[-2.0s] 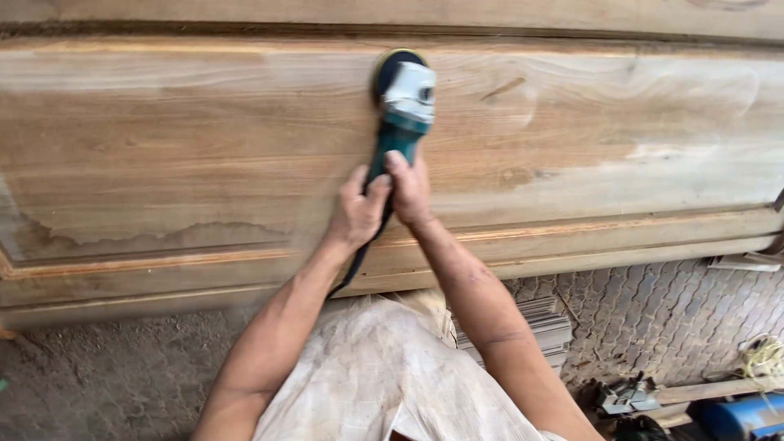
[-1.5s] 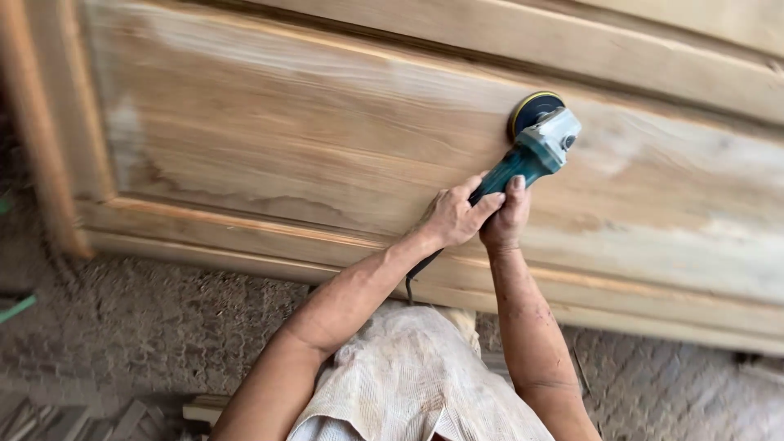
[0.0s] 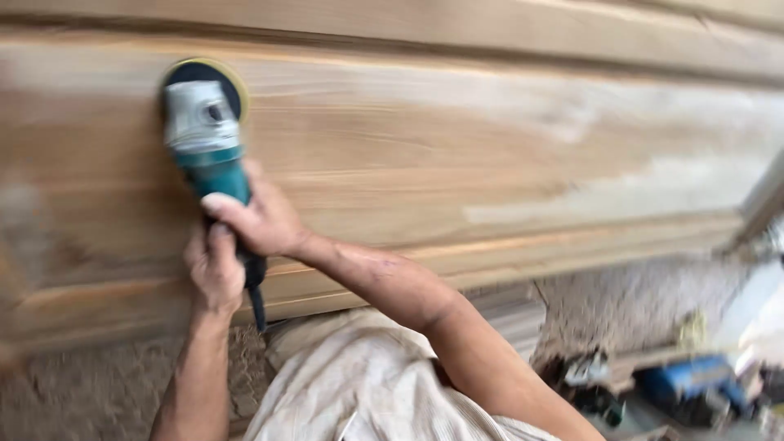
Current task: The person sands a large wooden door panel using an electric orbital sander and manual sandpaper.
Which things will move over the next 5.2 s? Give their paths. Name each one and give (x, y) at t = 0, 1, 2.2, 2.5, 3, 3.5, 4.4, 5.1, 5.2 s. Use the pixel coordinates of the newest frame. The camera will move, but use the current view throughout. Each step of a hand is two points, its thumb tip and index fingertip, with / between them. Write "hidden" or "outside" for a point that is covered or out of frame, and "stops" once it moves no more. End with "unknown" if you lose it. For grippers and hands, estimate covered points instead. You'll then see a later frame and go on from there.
teal and silver electric disc sander: (209, 157) (626, 152) (398, 169) (492, 178) (753, 156) outside (769, 167) (738, 172) (689, 179)
left hand: (222, 226)/(230, 203) (608, 200)/(583, 181) (414, 226)/(413, 205) (498, 229)/(487, 215) (745, 192)/(726, 188) outside/(782, 188) (762, 203)/(736, 200) (749, 215)/(721, 203) (696, 224)/(668, 217)
right hand: (214, 204)/(218, 164) (605, 178)/(579, 177) (415, 207)/(395, 179) (505, 211)/(479, 190) (748, 176)/(722, 164) outside/(768, 175) (769, 188)/(736, 176) (716, 191)/(690, 183) (679, 201)/(655, 190)

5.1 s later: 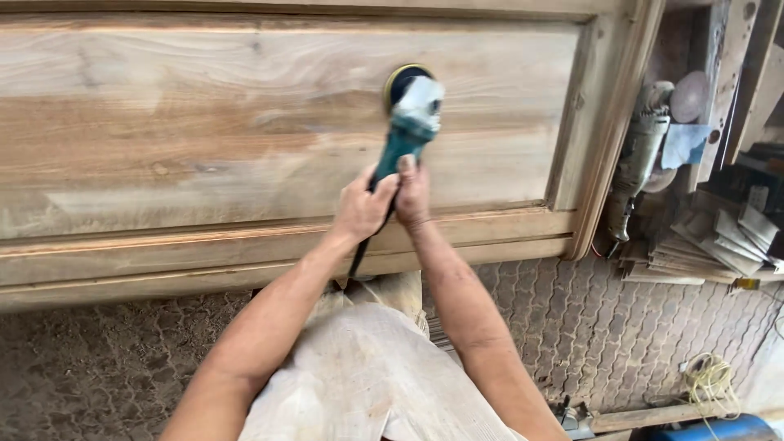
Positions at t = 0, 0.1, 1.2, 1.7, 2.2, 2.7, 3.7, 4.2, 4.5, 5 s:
teal and silver electric disc sander: (409, 129) (332, 140) (343, 140) (450, 137) (112, 140) (384, 132) (156, 177) outside (121, 143) outside
left hand: (393, 178)/(387, 168) (321, 192)/(320, 190) (345, 194)/(344, 193) (419, 180)/(414, 174) (113, 204)/(152, 188) (373, 182)/(368, 184) (87, 225)/(121, 209) outside (81, 191)/(114, 189) outside/(0, 194)
right hand: (406, 158)/(395, 152) (329, 169)/(327, 160) (341, 168)/(339, 163) (440, 160)/(425, 151) (110, 176)/(143, 163) (375, 159)/(368, 160) (172, 199)/(177, 189) outside (124, 168)/(134, 168) (7, 178)/(41, 174)

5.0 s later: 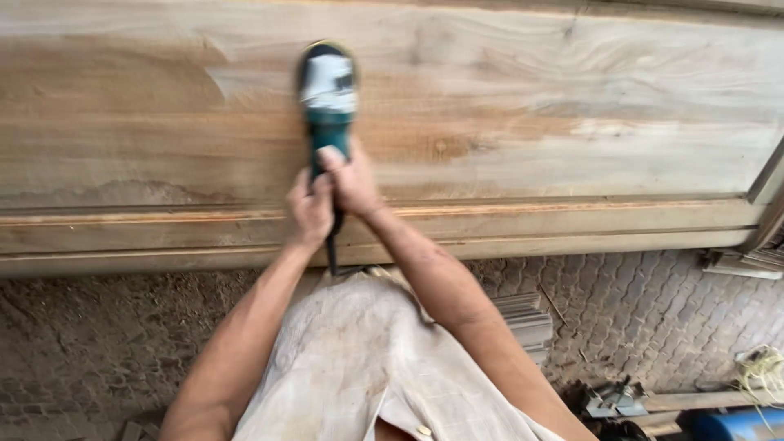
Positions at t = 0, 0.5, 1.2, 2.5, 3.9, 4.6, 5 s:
teal and silver electric disc sander: (328, 118) (448, 112) outside outside outside (327, 103) (92, 111)
left hand: (329, 171)/(332, 165) (413, 157)/(410, 150) outside outside outside (281, 151)/(296, 146) (45, 174)/(89, 179)
right hand: (331, 150)/(336, 146) (436, 138)/(418, 134) outside outside outside (325, 133)/(320, 126) (85, 146)/(116, 127)

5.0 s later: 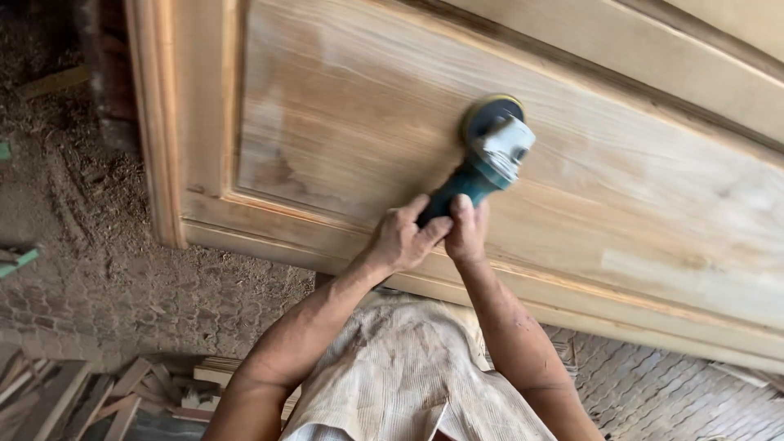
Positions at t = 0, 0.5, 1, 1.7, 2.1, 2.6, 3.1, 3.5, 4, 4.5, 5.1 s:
teal and silver electric disc sander: (485, 170) (343, 128) (345, 117) (544, 195) (696, 257) (393, 154) (382, 136) (293, 108) (287, 111) (297, 140) (296, 159)
left hand: (451, 225)/(433, 219) (323, 191)/(335, 183) (313, 181)/(338, 176) (523, 244)/(504, 236) (664, 286)/(630, 270) (369, 215)/(373, 205) (329, 184)/(348, 177) (272, 165)/(289, 161) (266, 166)/(294, 167) (267, 189)/(297, 186) (285, 211)/(303, 201)
right hand: (465, 199)/(462, 174) (328, 166)/(332, 140) (329, 155)/(335, 132) (518, 219)/(516, 199) (674, 269)/(648, 249) (379, 187)/(377, 164) (354, 171)/(362, 152) (267, 139)/(286, 118) (270, 142)/(286, 127) (278, 169)/(295, 160) (283, 191)/(299, 165)

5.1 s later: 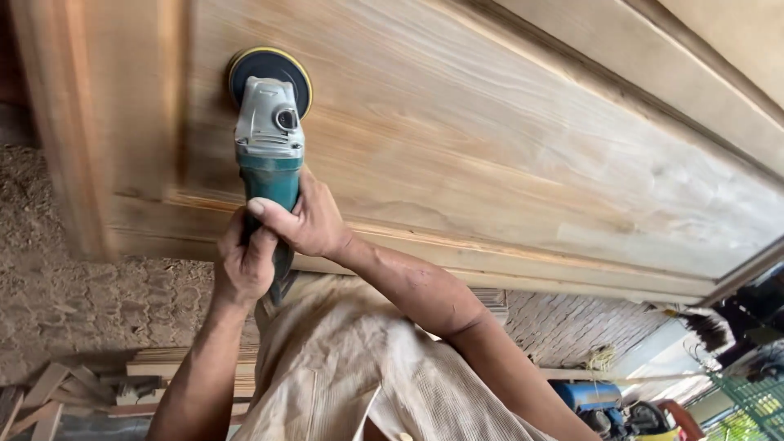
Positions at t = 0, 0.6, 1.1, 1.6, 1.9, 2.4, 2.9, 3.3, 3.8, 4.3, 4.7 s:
teal and silver electric disc sander: (270, 162) (596, 226) (437, 183) (315, 171) (366, 182) (340, 163) (612, 234) (523, 203) (325, 165) (601, 213) (704, 250)
left hand: (270, 230)/(281, 208) (569, 259)/(542, 247) (408, 241)/(396, 229) (296, 239)/(305, 218) (323, 239)/(328, 213) (334, 227)/(334, 204) (592, 269)/(566, 252) (500, 256)/(479, 241) (326, 234)/(323, 197) (585, 258)/(559, 246) (686, 275)/(658, 259)
right hand: (261, 203)/(270, 166) (573, 239)/(557, 221) (419, 213)/(410, 188) (295, 214)/(296, 193) (337, 215)/(333, 197) (332, 209)/(333, 170) (585, 244)/(569, 227) (494, 222)/(484, 206) (318, 214)/(322, 173) (586, 237)/(574, 215) (689, 259)/(658, 238)

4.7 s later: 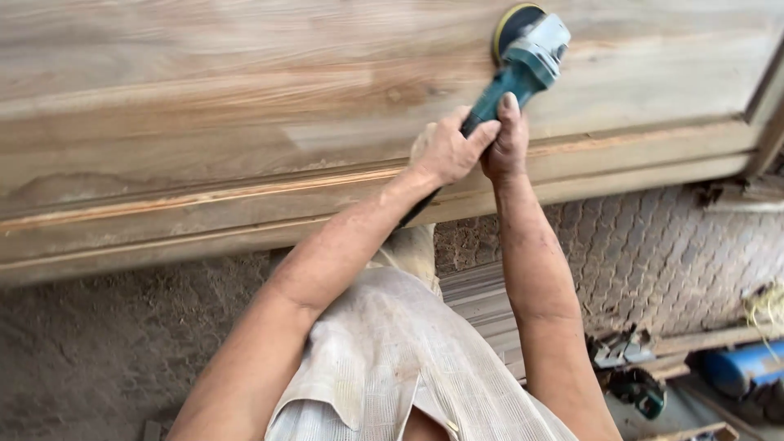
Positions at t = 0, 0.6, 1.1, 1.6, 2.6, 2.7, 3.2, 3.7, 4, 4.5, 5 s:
teal and silver electric disc sander: (522, 71) (193, 153) (483, 98) (767, 56) (677, 72) (616, 84) (727, 57) (550, 87) (559, 88) outside (385, 83)
left hand: (489, 123)/(471, 121) (221, 208)/(233, 185) (486, 157)/(470, 151) (743, 104)/(707, 112) (682, 120)/(647, 117) (632, 133)/(602, 138) (719, 106)/(682, 111) (583, 138)/(557, 131) (584, 144)/(556, 141) (768, 66)/(724, 75) (394, 146)/(388, 139)
right hand: (501, 98)/(482, 93) (200, 190)/(222, 165) (483, 133)/(470, 110) (762, 81)/(713, 72) (656, 100)/(633, 89) (600, 115)/(581, 106) (705, 84)/(675, 74) (526, 129)/(519, 118) (556, 123)/(536, 114) (770, 41)/(730, 40) (379, 118)/(379, 122)

